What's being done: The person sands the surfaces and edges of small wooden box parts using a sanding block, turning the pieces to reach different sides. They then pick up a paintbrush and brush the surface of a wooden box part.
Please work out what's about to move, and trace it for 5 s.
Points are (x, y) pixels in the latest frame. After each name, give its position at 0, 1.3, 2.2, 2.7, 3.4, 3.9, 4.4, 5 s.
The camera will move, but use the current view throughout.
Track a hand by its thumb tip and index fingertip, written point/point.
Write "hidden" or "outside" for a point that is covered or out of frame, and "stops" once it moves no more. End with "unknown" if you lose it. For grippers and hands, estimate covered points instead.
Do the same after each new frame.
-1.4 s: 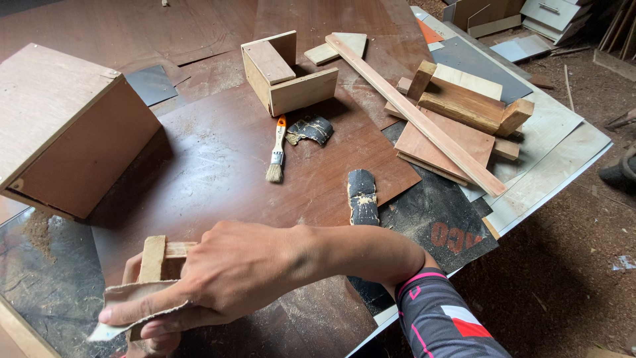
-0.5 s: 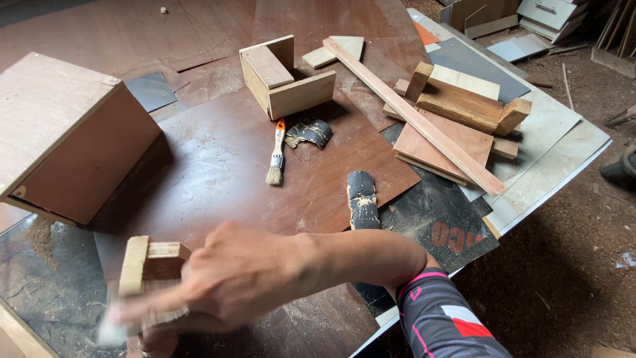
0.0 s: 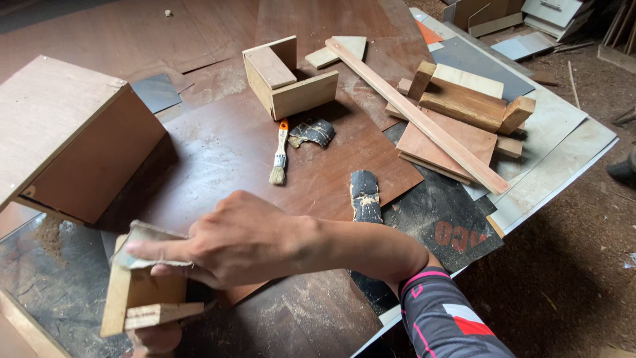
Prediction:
small U-shaped wooden box part: (147, 288) (143, 271) (143, 263) (134, 251) (138, 262) (141, 260) (128, 263) (147, 249)
small pale sandpaper piece: (147, 247) (140, 219) (135, 215) (139, 186) (119, 203) (108, 202) (102, 217) (131, 203)
left hand: (154, 309)/(148, 275) (155, 302)/(110, 249) (180, 275)/(105, 248) (165, 272)/(95, 253) (166, 275)/(98, 254) (178, 277)/(105, 250) (177, 279)/(90, 260) (177, 270)/(101, 245)
right hand: (168, 275)/(126, 244) (149, 255)/(129, 224) (147, 238)/(134, 203) (147, 217)/(133, 193) (144, 233)/(122, 208) (144, 229)/(122, 206) (144, 235)/(117, 213) (155, 218)/(134, 201)

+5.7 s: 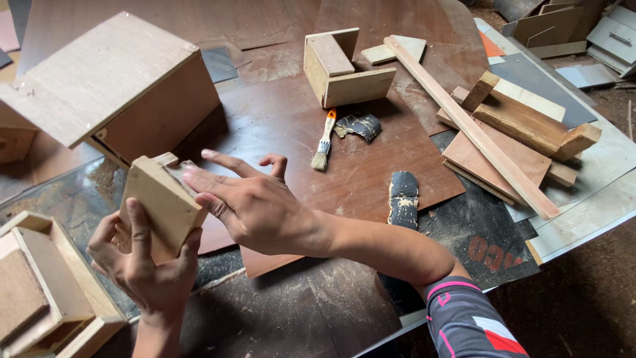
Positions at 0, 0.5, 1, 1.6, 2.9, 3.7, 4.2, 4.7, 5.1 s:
small U-shaped wooden box part: (162, 204) (159, 207) (102, 210) (148, 210) (163, 205) (167, 204) (170, 201) (172, 202) (182, 202)
small pale sandpaper piece: (184, 173) (179, 178) (177, 175) (169, 185) (181, 178) (188, 173) (188, 168) (194, 169) (205, 166)
left hand: (195, 223)/(127, 203) (195, 231)/(124, 205) (144, 236)/(69, 222) (179, 239)/(107, 217) (207, 232)/(137, 208) (206, 230)/(135, 206) (216, 230)/(148, 207) (204, 225)/(145, 196) (216, 226)/(154, 198)
right hand: (197, 210)/(180, 184) (198, 210)/(182, 180) (202, 199)/(186, 177) (194, 228)/(174, 191) (196, 216)/(179, 179) (207, 211)/(194, 178) (214, 205)/(200, 173) (209, 204)/(196, 168) (214, 198)/(201, 166)

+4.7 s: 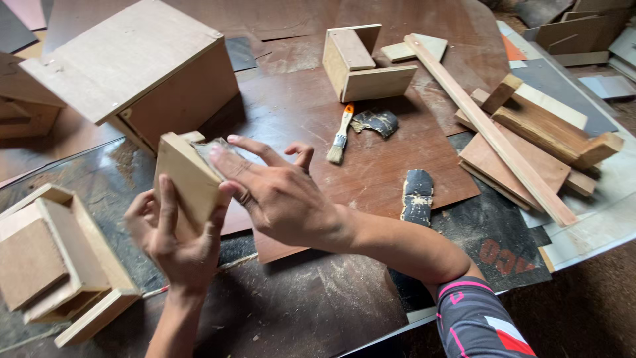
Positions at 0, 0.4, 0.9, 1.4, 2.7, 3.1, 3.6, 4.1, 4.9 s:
small U-shaped wooden box part: (189, 184) (198, 184) (196, 182) (189, 185) (187, 183) (144, 201) (209, 199) (193, 209) (222, 182)
small pale sandpaper piece: (212, 153) (222, 151) (220, 152) (216, 150) (214, 150) (231, 124) (299, 131) (298, 146) (298, 146)
paintbrush with orange-tipped handle: (342, 134) (342, 134) (342, 134) (342, 134) (342, 134) (342, 134) (342, 134) (341, 134) (221, 144)
left hand: (218, 209)/(163, 176) (229, 211)/(171, 179) (230, 211)/(172, 179) (222, 208)/(162, 179) (220, 207)/(158, 174) (104, 230)/(131, 186) (177, 199)/(215, 179) (246, 212)/(206, 194) (264, 220)/(197, 179)
right hand: (227, 187)/(216, 151) (232, 182)/(221, 150) (233, 183)/(224, 155) (225, 187)/(215, 157) (221, 184)/(207, 152) (267, 149)/(245, 129) (307, 91)/(293, 91) (328, 124)/(353, 119) (236, 100)/(233, 105)

